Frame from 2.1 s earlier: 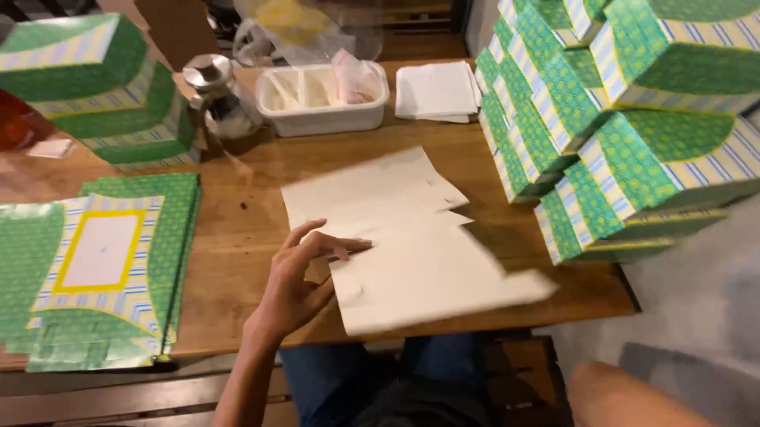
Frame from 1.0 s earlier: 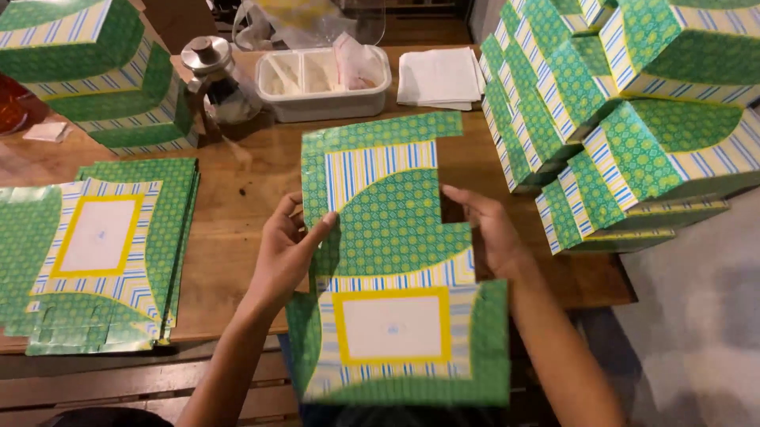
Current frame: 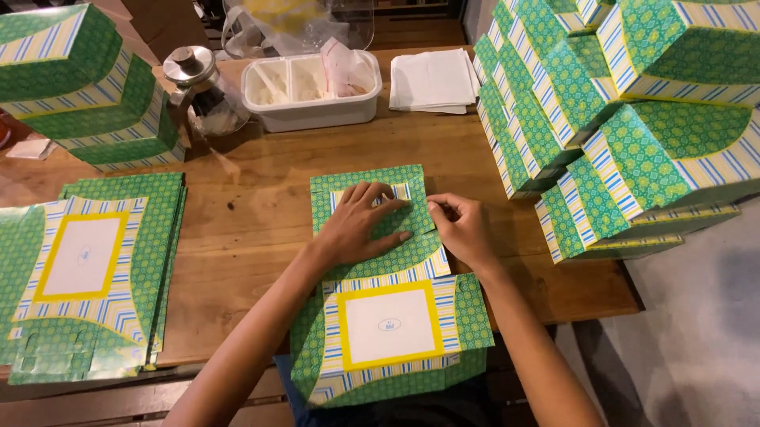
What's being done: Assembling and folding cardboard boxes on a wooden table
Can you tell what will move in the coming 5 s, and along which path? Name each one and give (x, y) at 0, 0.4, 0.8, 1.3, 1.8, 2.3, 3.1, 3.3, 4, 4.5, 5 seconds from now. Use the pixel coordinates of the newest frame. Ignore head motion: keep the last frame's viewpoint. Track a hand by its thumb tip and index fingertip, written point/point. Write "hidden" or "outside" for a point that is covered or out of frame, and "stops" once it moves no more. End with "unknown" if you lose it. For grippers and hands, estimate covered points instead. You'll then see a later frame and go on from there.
left hand: (408, 241)/(406, 207) (406, 246)/(404, 192) (402, 231)/(399, 205) (404, 235)/(395, 189) (399, 235)/(395, 189) (404, 235)/(395, 199) (402, 233)/(393, 206) stops
right hand: (430, 206)/(424, 202) (416, 225)/(409, 208) (413, 248)/(403, 225) (393, 261)/(404, 227) (386, 222)/(401, 192) (395, 214)/(400, 185) (400, 243)/(403, 217) (395, 227)/(402, 203) (401, 234)/(403, 207) (406, 264)/(407, 234) (396, 216)/(403, 194)

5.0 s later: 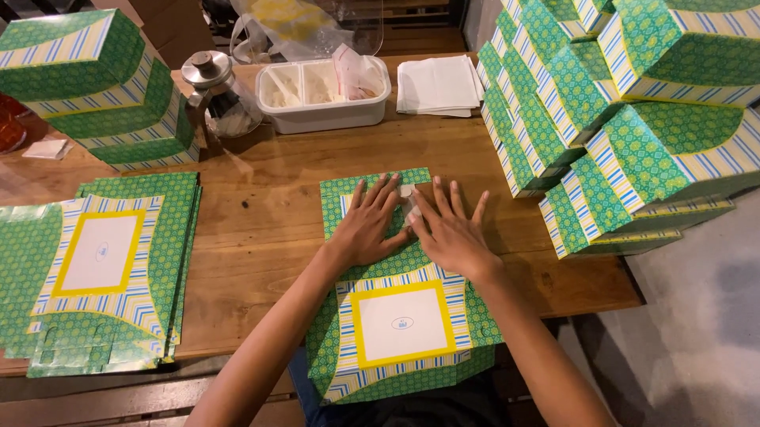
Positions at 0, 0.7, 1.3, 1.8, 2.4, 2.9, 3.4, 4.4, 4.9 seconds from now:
left hand: (413, 230)/(405, 204) (413, 231)/(402, 204) (411, 230)/(404, 204) (377, 195)/(380, 172) (352, 209)/(340, 195) (355, 207)/(336, 187) (355, 199)/(342, 178) (350, 219)/(338, 203) (392, 264)/(365, 211)
right hand: (409, 213)/(414, 192) (411, 240)/(415, 217) (409, 232)/(415, 209) (395, 229)/(411, 199) (370, 237)/(375, 200) (369, 236)/(376, 201) (377, 231)/(384, 197) (380, 232)/(375, 201) (382, 231)/(374, 199)

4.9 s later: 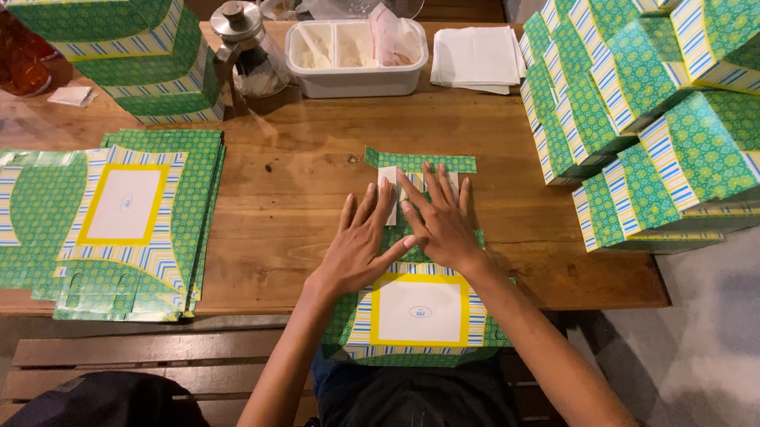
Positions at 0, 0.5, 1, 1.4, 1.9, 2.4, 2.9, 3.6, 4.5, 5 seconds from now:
left hand: (415, 240)/(391, 184) (392, 244)/(386, 213) (384, 227)/(386, 208) (380, 219)/(387, 191) (386, 200)/(385, 171) (397, 227)/(384, 192) (396, 256)/(383, 216) (402, 192)/(384, 167) (405, 262)/(385, 221) (402, 199)/(382, 173)
right hand: (405, 206)/(399, 172) (397, 211)/(393, 181) (397, 210)/(388, 186) (397, 212)/(387, 188) (396, 212)/(388, 188) (396, 211)/(388, 185) (397, 210)/(389, 187) (396, 210)/(391, 193) (396, 210)/(388, 185) (405, 205)/(397, 178)

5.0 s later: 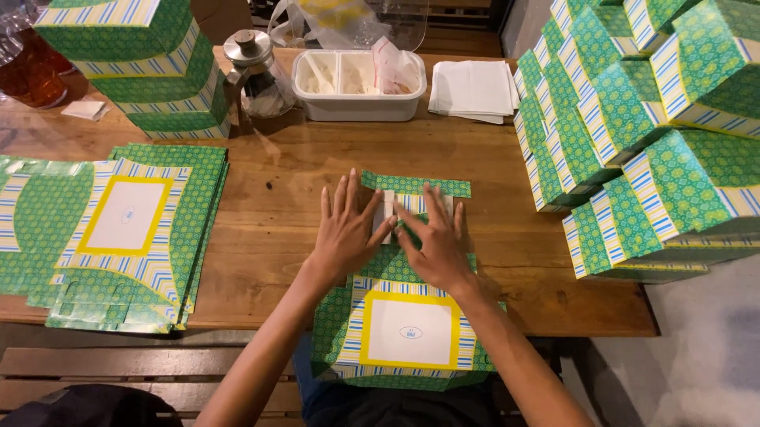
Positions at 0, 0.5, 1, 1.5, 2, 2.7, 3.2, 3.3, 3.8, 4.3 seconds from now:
flat green patterned cardboard box blank: (410, 276) (419, 274) (413, 145) (390, 230) (387, 229) (387, 227) (387, 225) (388, 226) (400, 254) (396, 253)
left hand: (398, 220)/(380, 195) (372, 229)/(369, 209) (316, 122)/(323, 102) (361, 295)/(367, 295) (381, 285)/(406, 273) (377, 315)/(400, 250) (476, 315)/(461, 234) (465, 305)/(441, 230) (439, 343)/(431, 272) (445, 313)/(434, 247)
right hand: (400, 226)/(394, 200) (476, 212)/(473, 202) (571, 79)/(583, 78) (479, 263)/(463, 254) (445, 270)/(438, 262) (499, 252)/(526, 293) (505, 273)/(504, 288) (503, 284)/(506, 295) (518, 266)/(526, 244) (514, 267)/(505, 272)

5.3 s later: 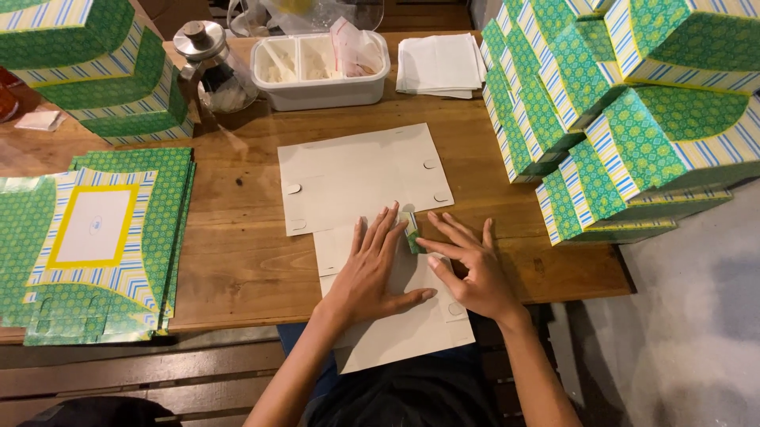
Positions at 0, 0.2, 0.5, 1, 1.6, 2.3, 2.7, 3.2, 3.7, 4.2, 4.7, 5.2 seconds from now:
left hand: (433, 298)/(411, 221) (432, 297)/(406, 229) (430, 297)/(405, 229) (429, 295)/(406, 228) (424, 300)/(407, 244) (422, 300)/(409, 249) (423, 300)/(405, 248) (424, 293)/(402, 247) (422, 290)/(406, 244) stops
right hand: (428, 260)/(413, 242) (425, 265)/(411, 246) (420, 278)/(412, 247) (413, 249)/(411, 220) (421, 249)/(416, 217) (408, 264)/(409, 230) (402, 235)/(403, 207) (410, 264)/(410, 231) (416, 272)/(413, 238) (401, 226)/(401, 201) (406, 253)/(407, 224) (403, 246)/(403, 217)

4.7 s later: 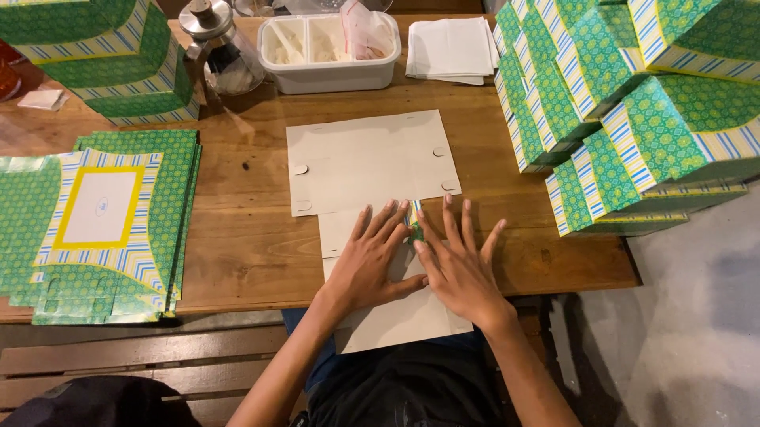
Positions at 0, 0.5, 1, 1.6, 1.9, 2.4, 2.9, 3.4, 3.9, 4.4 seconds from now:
flat green patterned cardboard box blank: (381, 224) (382, 223) (379, 222) (377, 221) (393, 221) (401, 220) stops
left hand: (430, 282)/(413, 234) (428, 281)/(416, 229) (349, 253)/(343, 217) (353, 269)/(325, 231) (388, 274)/(370, 234) (398, 283)/(380, 238) (378, 265)/(367, 225) (391, 234)/(368, 200) (388, 280)/(365, 230) (381, 268)/(367, 231)
right hand: (415, 242)/(415, 213) (412, 235)/(411, 205) (379, 238)/(394, 203) (376, 241)/(398, 202) (393, 238)/(411, 202) (385, 250)/(374, 216) (384, 253)/(372, 219) (383, 254)/(371, 223) (382, 254)/(373, 217) (383, 254)/(374, 218)

